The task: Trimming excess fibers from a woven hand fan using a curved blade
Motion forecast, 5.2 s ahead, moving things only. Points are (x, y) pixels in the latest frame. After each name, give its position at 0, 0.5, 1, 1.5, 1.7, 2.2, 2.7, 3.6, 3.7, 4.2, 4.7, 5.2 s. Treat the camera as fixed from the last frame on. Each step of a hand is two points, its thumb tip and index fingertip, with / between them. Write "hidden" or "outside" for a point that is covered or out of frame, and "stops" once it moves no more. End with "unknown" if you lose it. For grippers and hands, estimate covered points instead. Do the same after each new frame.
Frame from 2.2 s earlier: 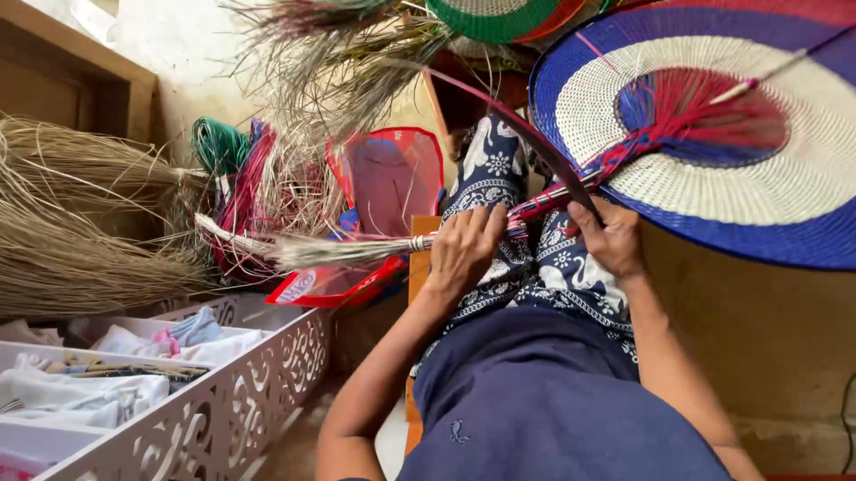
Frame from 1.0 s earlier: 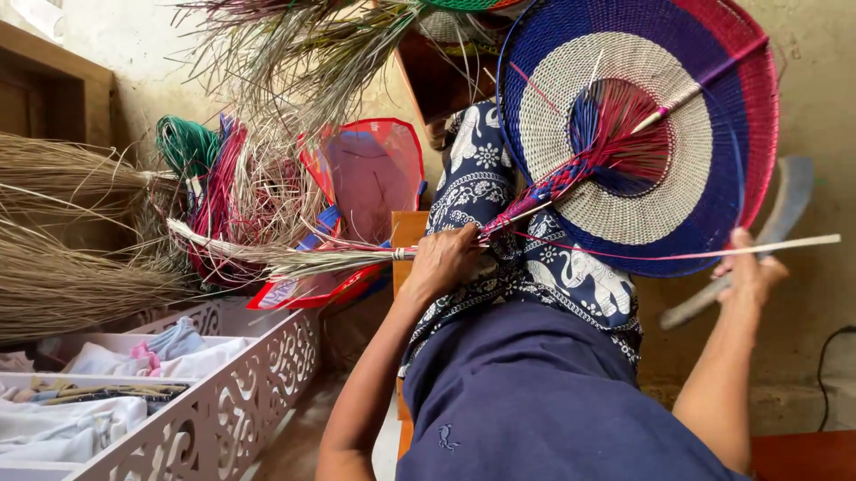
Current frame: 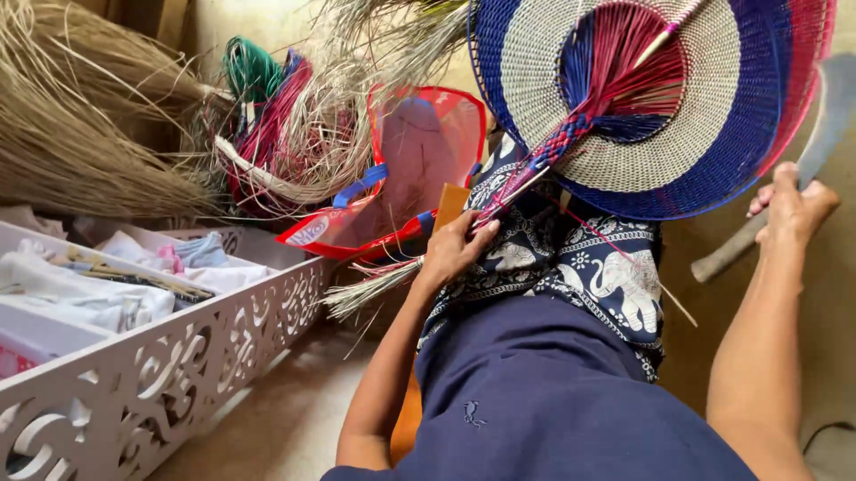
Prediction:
curved blade with wooden handle: (797, 180) (578, 161) (502, 134) (502, 133) (500, 135) (512, 142) (507, 159) (507, 162) (501, 160) (487, 184) (486, 167) (475, 170)
bundle of excess straw fiber ends: (374, 285) (372, 273) (382, 258) (366, 246) (369, 253) (409, 294) (400, 288) (436, 271) (436, 272) (438, 278) stops
left hand: (492, 228)/(481, 219) (498, 236)/(484, 222) (481, 193)/(476, 203) (471, 201)/(467, 193) (469, 199)/(471, 190) (476, 192)/(474, 215) (486, 215)/(476, 219) stops
right hand: (789, 164)/(783, 171) (599, 204)/(595, 188) (515, 158)/(513, 150) (513, 157)/(511, 152) (514, 157)/(511, 153) (524, 163)/(525, 143) (523, 190)/(522, 182) (526, 186)/(526, 177) (520, 189)/(521, 179) (500, 201)/(498, 193) (506, 197)/(508, 188) (489, 204)/(502, 193)

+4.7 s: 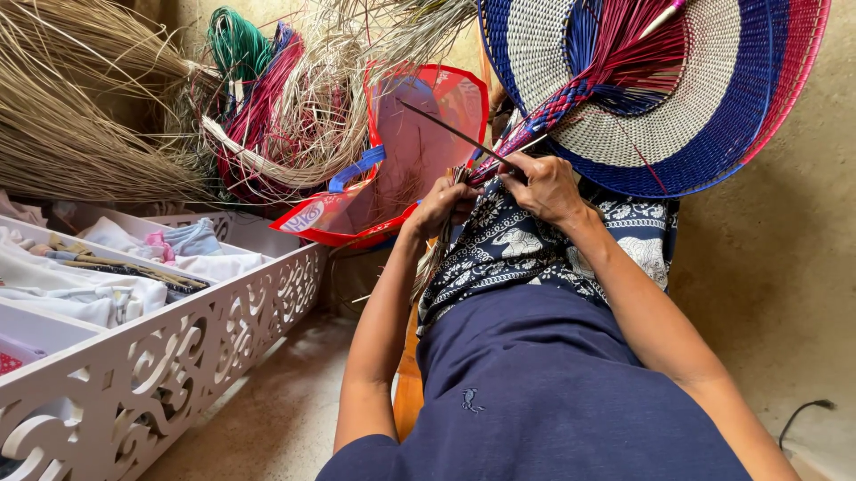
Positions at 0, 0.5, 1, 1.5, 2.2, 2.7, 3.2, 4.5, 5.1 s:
blue, white and red woven hand fan: (629, 59) (628, 60) (626, 63) (624, 64) (629, 61) (632, 62) (633, 65) (636, 67) (646, 79)
curved blade with wooden handle: (481, 147) (470, 150) (479, 143) (488, 135) (493, 172) (491, 173) (496, 183) (480, 161) (488, 165)
bundle of excess straw fiber ends: (431, 262) (433, 263) (433, 264) (429, 267) (393, 284) (390, 284) (390, 292) (402, 263) (414, 270)
left hand: (476, 192)/(462, 202) (480, 196)/(468, 205) (480, 198)/(469, 205) (476, 182)/(466, 209) (472, 177)/(470, 198) (477, 182)/(477, 204) (470, 175)/(472, 202) (478, 177)/(475, 185) (480, 172)/(480, 187)
right hand: (502, 178)/(504, 169) (484, 185)/(497, 174) (485, 182)/(502, 174) (493, 169)/(508, 166) (507, 196)/(518, 211) (504, 198)/(515, 213) (513, 211)/(524, 220) (498, 192)/(508, 201) (507, 196)/(515, 205)

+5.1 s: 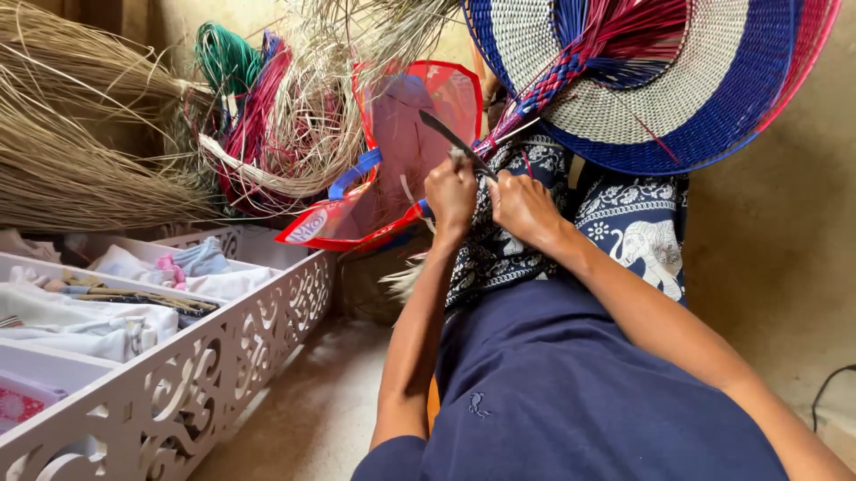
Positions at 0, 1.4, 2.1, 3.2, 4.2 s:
blue, white and red woven hand fan: (622, 40) (635, 41) (561, 29) (561, 29) outside
curved blade with wooden handle: (471, 155) (471, 154) (520, 154) (530, 149) (573, 132)
bundle of excess straw fiber ends: (412, 273) (411, 268) (296, 196) hidden hidden
left hand: (463, 164)/(467, 178) (467, 176)/(468, 179) (326, 111)/(340, 130) (436, 189)/(418, 163) (459, 188)/(434, 171)
right hand: (494, 185)/(505, 192) (495, 190)/(504, 199) (515, 169)/(525, 189) (529, 157)/(535, 184) (565, 161)/(573, 196)

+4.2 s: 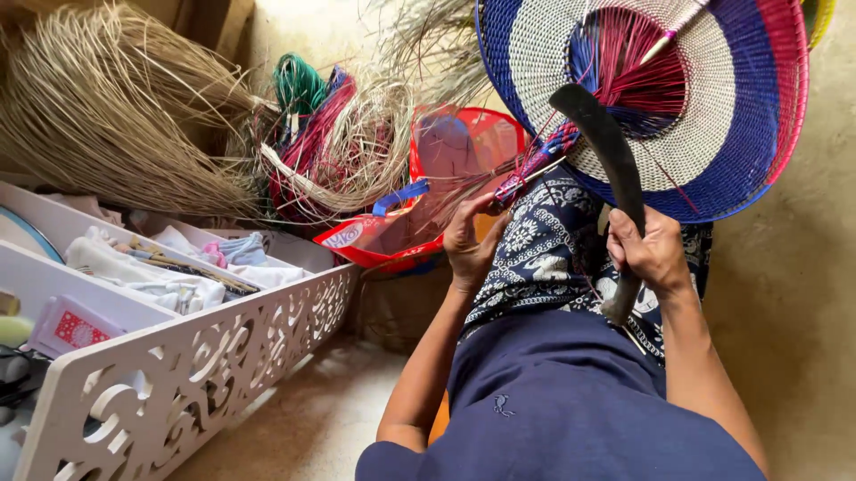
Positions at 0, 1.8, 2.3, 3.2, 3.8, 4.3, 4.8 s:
blue, white and red woven hand fan: (629, 77) (499, 148) (502, 192) (453, 211) (436, 244) (433, 239) (306, 139)
curved blade with wooden handle: (625, 187) (787, 323) (778, 273) (651, 240) (622, 278) outside (723, 235)
left hand: (511, 216)/(493, 196) (815, 209)/(834, 149) (680, 231)/(688, 206) (631, 270)/(633, 252) (586, 274)/(597, 246) (559, 263)/(564, 237) (522, 157)/(520, 143)
right hand: (613, 211)/(614, 244) (735, 329)/(694, 342) (761, 308)/(715, 316) (677, 297)/(681, 301) (625, 300)/(667, 283) outside/(842, 362) (711, 268)/(684, 306)

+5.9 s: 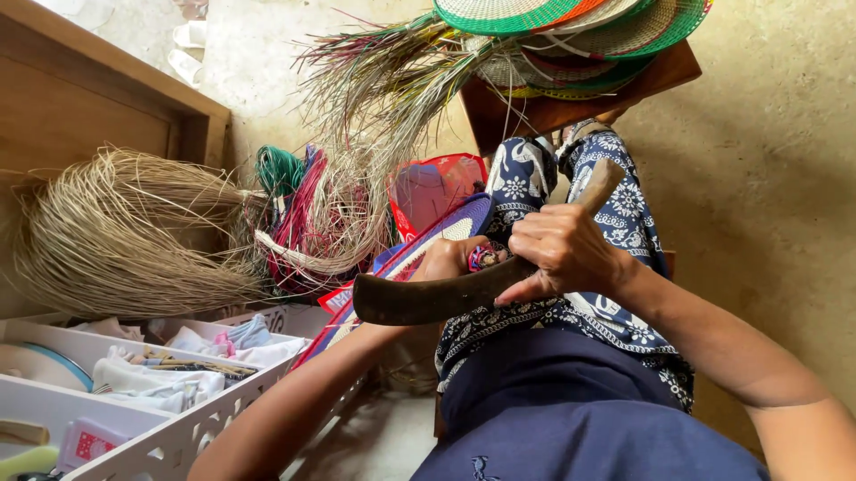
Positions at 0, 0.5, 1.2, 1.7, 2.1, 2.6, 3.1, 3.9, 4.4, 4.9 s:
blue, white and red woven hand fan: (399, 270) (400, 284) (399, 310) (392, 328) (415, 272) (416, 265) (410, 265) (402, 268) (416, 284) (316, 241)
curved blade with wooden handle: (488, 283) (489, 294) (566, 255) (682, 223) (705, 176) (551, 252) (520, 277) (517, 282) (567, 231) (605, 194)
left hand: (492, 281)/(490, 269) (507, 288)/(491, 285) (517, 300)/(504, 300) (493, 356)/(493, 354) (526, 252)/(519, 240) (522, 229)/(511, 228) (526, 253)/(520, 248) (547, 253)/(529, 252) (519, 299)/(508, 297) (453, 199)/(444, 202)
right hand: (493, 304)/(529, 257) (501, 312)/(532, 259) (580, 271)/(593, 215) (819, 132)/(819, 158) (707, 208)/(714, 232) (576, 287)/(601, 273) (537, 307)/(571, 278) (531, 305)/(566, 260) (705, 157)/(699, 195) (612, 227)/(624, 252)

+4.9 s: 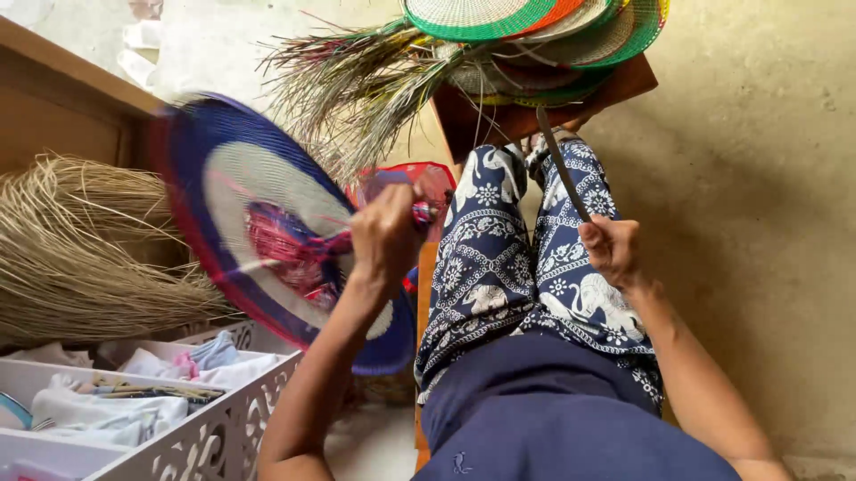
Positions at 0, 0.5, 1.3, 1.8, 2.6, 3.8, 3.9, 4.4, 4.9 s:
blue, white and red woven hand fan: (285, 247) (298, 271) (411, 280) (416, 280) (413, 278) (377, 311) (378, 308) (390, 307) (392, 320)
curved blade with wooden handle: (572, 194) (563, 210) (500, 274) (484, 298) (495, 300) (591, 264) (594, 258) (529, 291) (546, 269)
left hand: (426, 201)/(417, 204) (455, 216)/(435, 205) (497, 241)/(490, 264) (497, 240)/(493, 267) (502, 252)/(495, 277) (516, 306)/(486, 308) (518, 309)/(487, 309) (503, 278)/(490, 289) (510, 288)/(491, 283)
right hand: (581, 226)/(592, 250) (571, 251)/(584, 264) (510, 304)/(538, 295) (494, 322)/(531, 299) (499, 314)/(533, 271) (570, 215)/(605, 220) (574, 220)/(609, 223) (532, 320)/(551, 258) (541, 284)/(566, 229)

